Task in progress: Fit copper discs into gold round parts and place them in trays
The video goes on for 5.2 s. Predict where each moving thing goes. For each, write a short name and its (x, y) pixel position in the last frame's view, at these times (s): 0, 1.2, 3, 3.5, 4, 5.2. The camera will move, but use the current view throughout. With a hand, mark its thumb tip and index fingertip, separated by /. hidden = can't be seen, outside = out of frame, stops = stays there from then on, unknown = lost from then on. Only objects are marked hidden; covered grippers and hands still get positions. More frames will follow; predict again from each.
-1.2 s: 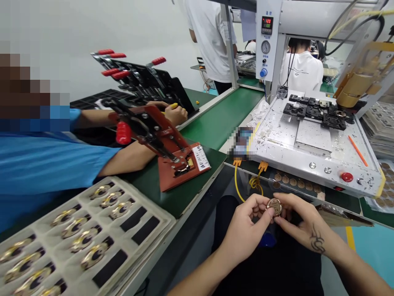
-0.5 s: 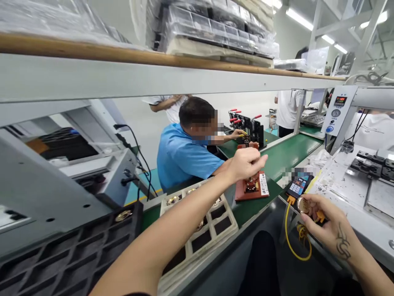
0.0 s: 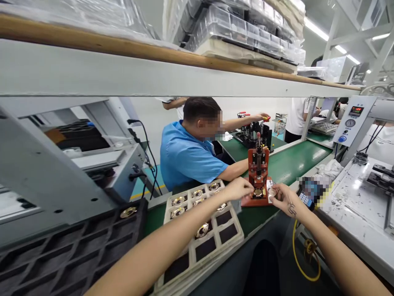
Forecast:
gold round part: (272, 192) (259, 193) stops
gold round part: (258, 193) (219, 197) (92, 232) (99, 228) (99, 228) hidden
gold round part: (203, 229) (203, 229) (203, 229) (204, 231) (286, 238) outside
red-handled toggle press lever: (259, 140) (260, 131) (263, 164) stops
left hand: (258, 182)/(255, 183) (222, 208)/(221, 195) (117, 233)/(112, 224) (206, 233)/(196, 238) (279, 240)/(289, 241) outside
right hand: (270, 196)/(271, 192) (265, 120)/(252, 126) (285, 256)/(282, 249) (277, 261)/(274, 252) (296, 262)/(292, 226) outside

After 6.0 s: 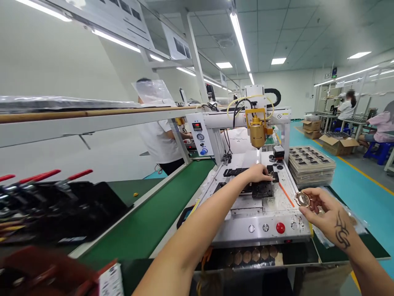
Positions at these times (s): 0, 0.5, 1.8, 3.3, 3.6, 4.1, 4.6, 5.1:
gold round part: (302, 199) (280, 174) (268, 176) (259, 170) stops
gold round part: (271, 175) (265, 163) (213, 207) (215, 289) (218, 289) (219, 293) outside outside
copper disc: hidden hidden hidden hidden (242, 291) (247, 282) outside outside
left hand: (272, 177)/(269, 175) (270, 167)/(269, 165) (218, 217)/(223, 204) outside/(229, 286) outside/(230, 286) outside/(230, 284) outside/(220, 294) outside
right hand: (301, 204)/(301, 194) (276, 178)/(280, 174) (267, 172)/(268, 171) (234, 280)/(229, 282) (244, 294)/outside (246, 279)/(250, 278) (237, 295)/outside outside

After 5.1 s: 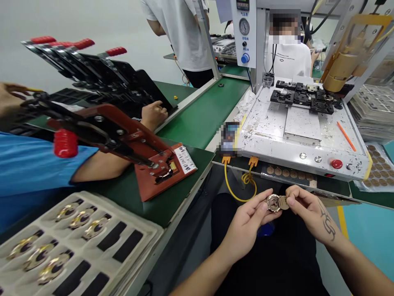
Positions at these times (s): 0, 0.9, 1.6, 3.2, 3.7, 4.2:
gold round part: (163, 173) (163, 173) (163, 173) (163, 173) (158, 172) outside
gold round part: (273, 203) (276, 207) (272, 200) (179, 168) (173, 164) (161, 172)
copper disc: (283, 202) (276, 208) (273, 200) (180, 167) (174, 164) (162, 172)
left hand: (269, 203)/(274, 190) (274, 210)/(278, 194) (273, 208)/(269, 193) outside (165, 167)/(165, 163) outside
right hand: (287, 198)/(290, 209) (280, 203)/(284, 213) (275, 199)/(277, 203) (180, 176)/(178, 166) (164, 169)/(169, 164) (152, 174)/(151, 169)

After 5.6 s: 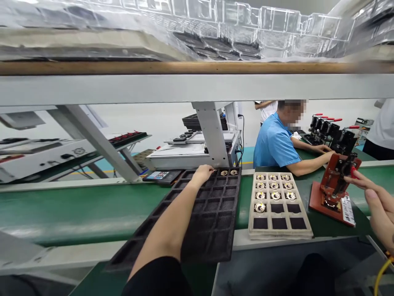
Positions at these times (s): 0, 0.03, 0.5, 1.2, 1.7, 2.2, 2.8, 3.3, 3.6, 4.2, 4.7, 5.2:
gold round part: (260, 207) (260, 207) (262, 206) (357, 220) outside hidden hidden hidden hidden hidden hidden hidden
left hand: (220, 169)/(219, 166) (221, 170)/(219, 166) (259, 201)/(253, 201) (345, 214)/(349, 212) unknown

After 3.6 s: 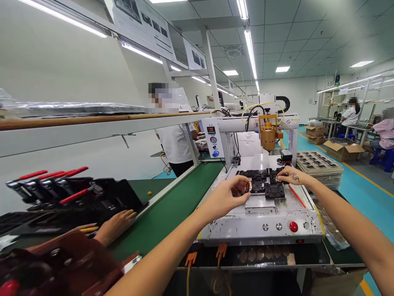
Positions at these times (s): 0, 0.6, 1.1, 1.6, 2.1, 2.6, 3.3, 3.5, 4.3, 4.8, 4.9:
gold round part: (246, 187) (235, 231) (281, 271) (281, 286) (280, 284) (279, 272) (267, 292) (266, 295) outside outside (266, 295)
gold round part: (278, 178) (274, 168) stops
copper disc: hidden hidden hidden hidden (298, 283) (297, 263) (280, 288) (276, 291) outside (262, 295) (259, 290)
left hand: (249, 195)/(252, 187) (237, 238)/(240, 225) (284, 287)/(287, 272) outside/(286, 279) (280, 292)/(284, 277) (282, 280)/(279, 263) (257, 284)/(265, 271) (255, 289)/(263, 273) (256, 295)/(265, 278) outside/(263, 274) outside/(255, 263)
right hand: (277, 179)/(276, 177) (302, 195)/(304, 192) (310, 240)/(309, 244) (287, 265)/(280, 259) (302, 291)/(295, 293) (297, 260)/(296, 255) (280, 277)/(286, 294) (276, 279)/outside (266, 288)/outside outside/(264, 291) outside

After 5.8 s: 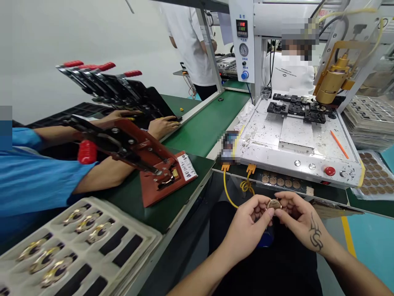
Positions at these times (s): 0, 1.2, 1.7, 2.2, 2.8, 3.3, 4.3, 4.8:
gold round part: (274, 206) (185, 171) (176, 170) (154, 183) (159, 184) stops
gold round part: (167, 179) (167, 179) (161, 178) (42, 223) (18, 253) (124, 229) (157, 229) outside
copper disc: hidden (137, 188) (81, 208) outside outside (44, 272) (83, 279) outside
copper disc: (274, 206) (185, 171) (176, 170) (154, 183) hidden hidden hidden hidden
red-handled toggle press lever: (87, 152) (26, 97) (7, 97) (7, 97) (19, 138) (84, 154) stops
left hand: (276, 207)/(275, 208) (33, 127)/(51, 137) (164, 173)/(164, 170) (42, 237)/(47, 221) outside (107, 253)/(110, 228) (96, 274)/(124, 250) outside
right hand: (274, 210)/(272, 200) (185, 177)/(183, 171) (168, 174)/(173, 171) (147, 182)/(147, 176) outside (98, 223)/(104, 215) (137, 237)/(146, 232) unknown

